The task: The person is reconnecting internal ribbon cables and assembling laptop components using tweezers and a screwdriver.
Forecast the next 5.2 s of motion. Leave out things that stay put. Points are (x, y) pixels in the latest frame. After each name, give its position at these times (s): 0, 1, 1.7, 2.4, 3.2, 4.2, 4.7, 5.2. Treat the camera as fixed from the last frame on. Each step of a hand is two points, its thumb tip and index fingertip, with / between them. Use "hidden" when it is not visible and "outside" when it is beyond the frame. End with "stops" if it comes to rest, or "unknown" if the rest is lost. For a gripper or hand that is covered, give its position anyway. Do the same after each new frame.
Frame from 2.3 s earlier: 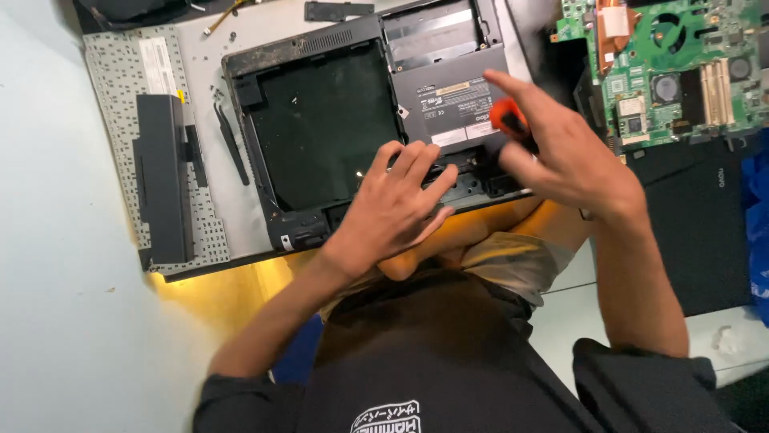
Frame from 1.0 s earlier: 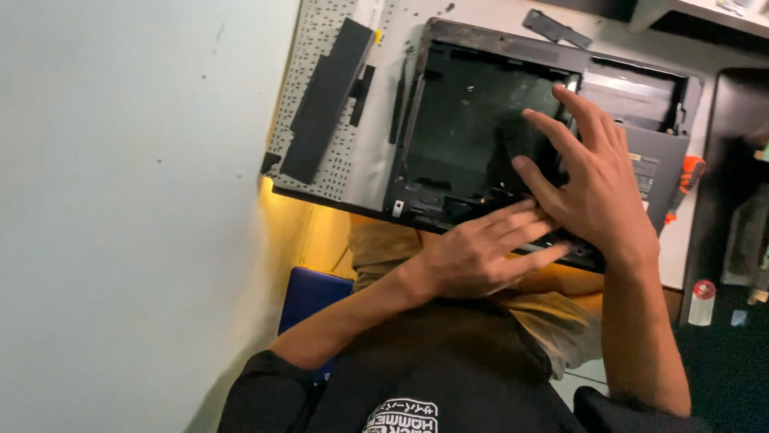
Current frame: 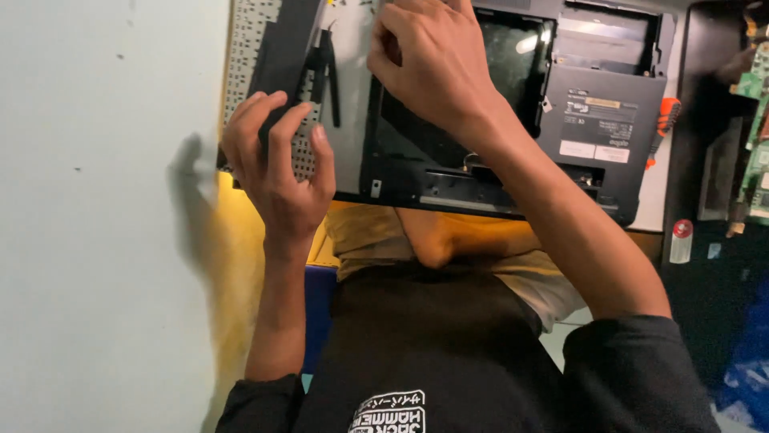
black curved tweezers: (333, 79) (599, 117) (666, 136) (705, 149) (639, 170) stops
thin black cable with gold connector: (490, 167) (490, 167) (534, 153) (563, 176) (539, 167) (538, 175) stops
left hand: (310, 124)/(309, 110) (521, 223)/(521, 166) (555, 170)/(549, 162) (578, 175)/(561, 173) (537, 166)/(560, 176) (532, 151)/(544, 164) stops
right hand: (383, 40)/(398, 53) (569, 118)/(616, 96) (641, 119)/(622, 108) (674, 140)/(669, 128) (616, 168)/(610, 158) (609, 172)/(603, 168) (612, 172)/(603, 168) (611, 172)/(608, 153)

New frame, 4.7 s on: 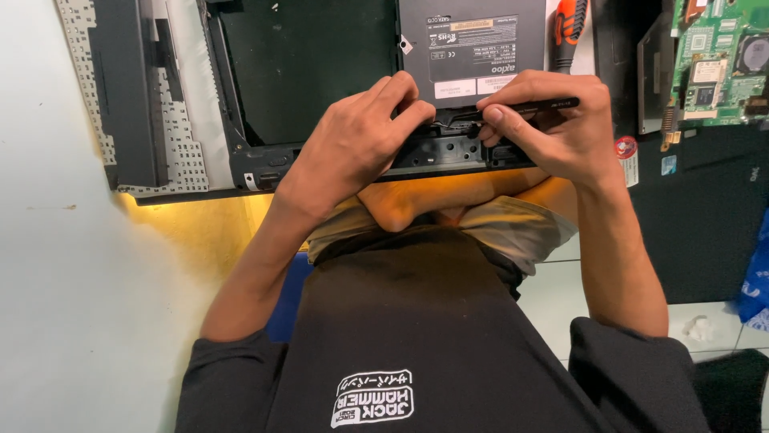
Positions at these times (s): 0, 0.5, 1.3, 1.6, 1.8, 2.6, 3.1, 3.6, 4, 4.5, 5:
black curved tweezers: (514, 108) (517, 106) (517, 113) (514, 122) (511, 139) (542, 134) (541, 135) (547, 135) (546, 134) (556, 128) (556, 132)
thin black cable with gold connector: (439, 123) (439, 123) (443, 123) (453, 123) (434, 122) (438, 125) (439, 125) (439, 125) (436, 123) (359, 122) (355, 122)
left hand: (403, 104)/(414, 114) (399, 106)/(414, 111) (410, 82)/(421, 105) (427, 105)/(435, 113) (437, 148)/(446, 133) (438, 149)/(446, 128) (439, 151)/(448, 128) (442, 152)/(450, 130) (453, 138)/(448, 126) (467, 111)/(450, 113) (466, 112)/(449, 115)
right hand: (484, 109)/(479, 106) (487, 109)/(483, 86) (486, 108)/(484, 100) (485, 114)/(482, 112) (483, 130)/(477, 122) (513, 126)/(523, 108) (515, 125)/(524, 111) (523, 123)/(530, 109) (522, 121)/(530, 109) (532, 117)/(540, 98) (529, 119)/(539, 105)

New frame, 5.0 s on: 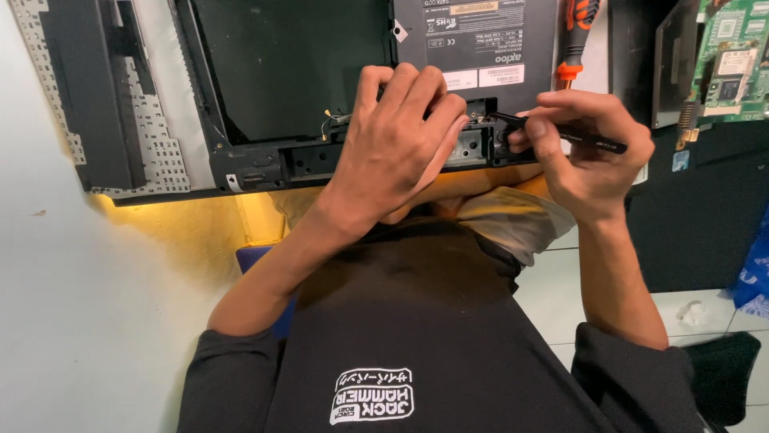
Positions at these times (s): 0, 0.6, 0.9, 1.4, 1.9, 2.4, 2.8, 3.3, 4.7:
black curved tweezers: (560, 131) (558, 144) (547, 145) (544, 140) (537, 151) (551, 140) (541, 138) (542, 140) (536, 144)
left hand: (462, 108)/(444, 113) (459, 113)/(438, 121) (459, 109)/(443, 112) (459, 110)/(450, 113) (455, 119)/(445, 124) (419, 114)/(435, 132) (420, 113)/(440, 131) (422, 111)/(440, 131) (428, 104)/(435, 129)
right hand: (531, 117)/(542, 101) (531, 128)/(542, 114) (522, 132)/(533, 118) (520, 129)/(525, 119) (509, 136)/(511, 124) (524, 129)/(534, 117) (515, 125)/(520, 117) (516, 125)/(520, 117) (509, 132)/(515, 118)

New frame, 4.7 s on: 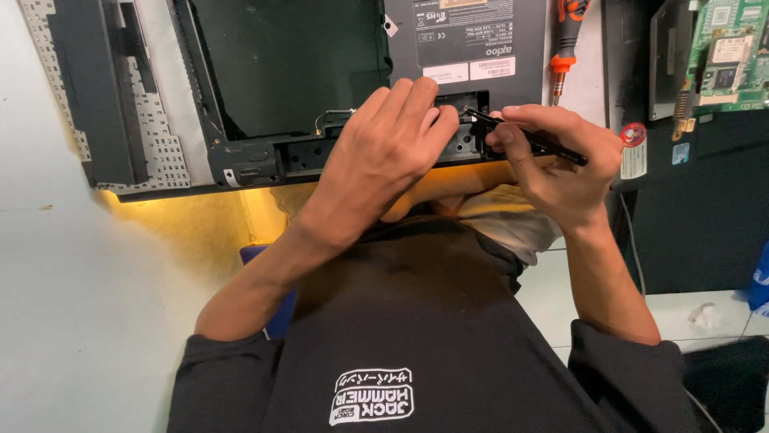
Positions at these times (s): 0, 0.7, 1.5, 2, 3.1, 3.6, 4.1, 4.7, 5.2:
black curved tweezers: (527, 137) (536, 130) (526, 122) (527, 123) (524, 121) (529, 114) (527, 115) (523, 121) (523, 125)
left hand: (418, 98)/(426, 123) (422, 91)/(432, 111) (402, 86)/(414, 124) (402, 85)/(414, 123) (402, 85)/(414, 123) (405, 84)/(416, 117) (406, 87)/(414, 125) (404, 104)/(439, 97) (420, 129)/(449, 115)
right hand: (501, 126)/(506, 111) (510, 120)/(522, 103) (494, 114)/(502, 98) (499, 115)/(507, 97) (496, 113)/(503, 97) (501, 103)/(508, 89) (499, 104)/(504, 92) (496, 111)/(499, 99) (495, 114)/(496, 103)

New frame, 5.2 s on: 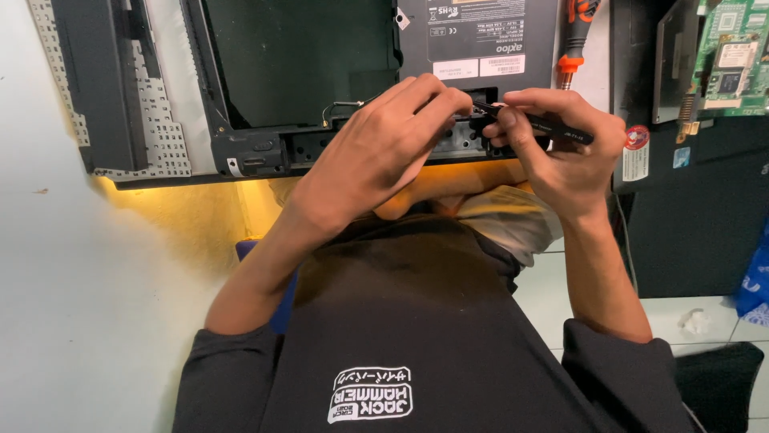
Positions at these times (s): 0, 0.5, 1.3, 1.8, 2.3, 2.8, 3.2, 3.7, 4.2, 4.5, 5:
black curved tweezers: (532, 121) (530, 124) (536, 115) (532, 120) (528, 122) (526, 124) (527, 124) (521, 128) (510, 129) (506, 129) (526, 132)
thin black cable with gold connector: (351, 103) (362, 103) (371, 100) (358, 103) (355, 104) (363, 103) (366, 102) (445, 115) stops
left hand: (429, 123)/(459, 110) (407, 126)/(440, 117) (438, 109)/(438, 135) (383, 124)/(426, 130) (404, 106)/(420, 132) (418, 105)/(425, 135) (419, 111)/(426, 136) (394, 106)/(425, 109) (433, 105)/(433, 107) (440, 101)/(436, 103) (437, 95)/(433, 95)
right hand: (504, 110)/(506, 99) (503, 111)/(505, 102) (513, 106)/(524, 83) (505, 115)/(508, 101) (500, 118)/(504, 102) (498, 119)/(503, 104) (499, 118)/(503, 102) (496, 125)/(499, 114) (489, 129)/(493, 121) (483, 133)/(489, 128) (501, 126)/(504, 115)

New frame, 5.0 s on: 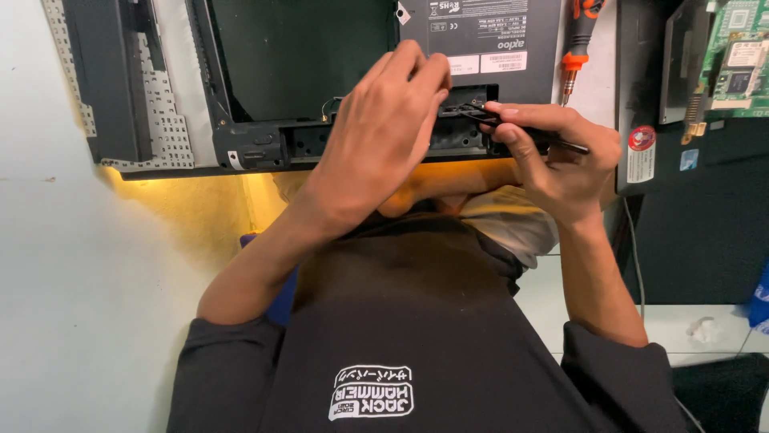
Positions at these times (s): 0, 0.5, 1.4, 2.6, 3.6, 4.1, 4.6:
black curved tweezers: (527, 131) (529, 126) (514, 118) (514, 123) (511, 129) (509, 128) (587, 113)
thin black cable with gold connector: (445, 109) (430, 100) (430, 101) (431, 94) (434, 100) (421, 106) (392, 97)
left hand: (439, 93)/(434, 92) (389, 85)/(411, 86) (390, 89)/(394, 110) (388, 87)/(413, 90) (385, 88)/(415, 94) (358, 124)/(405, 98) (331, 93)/(374, 75)
right hand: (502, 125)/(506, 114) (503, 120)/(510, 109) (492, 113)/(500, 99) (495, 116)/(498, 112) (485, 120)/(491, 116) (487, 121)/(493, 113) (574, 100)/(549, 94)

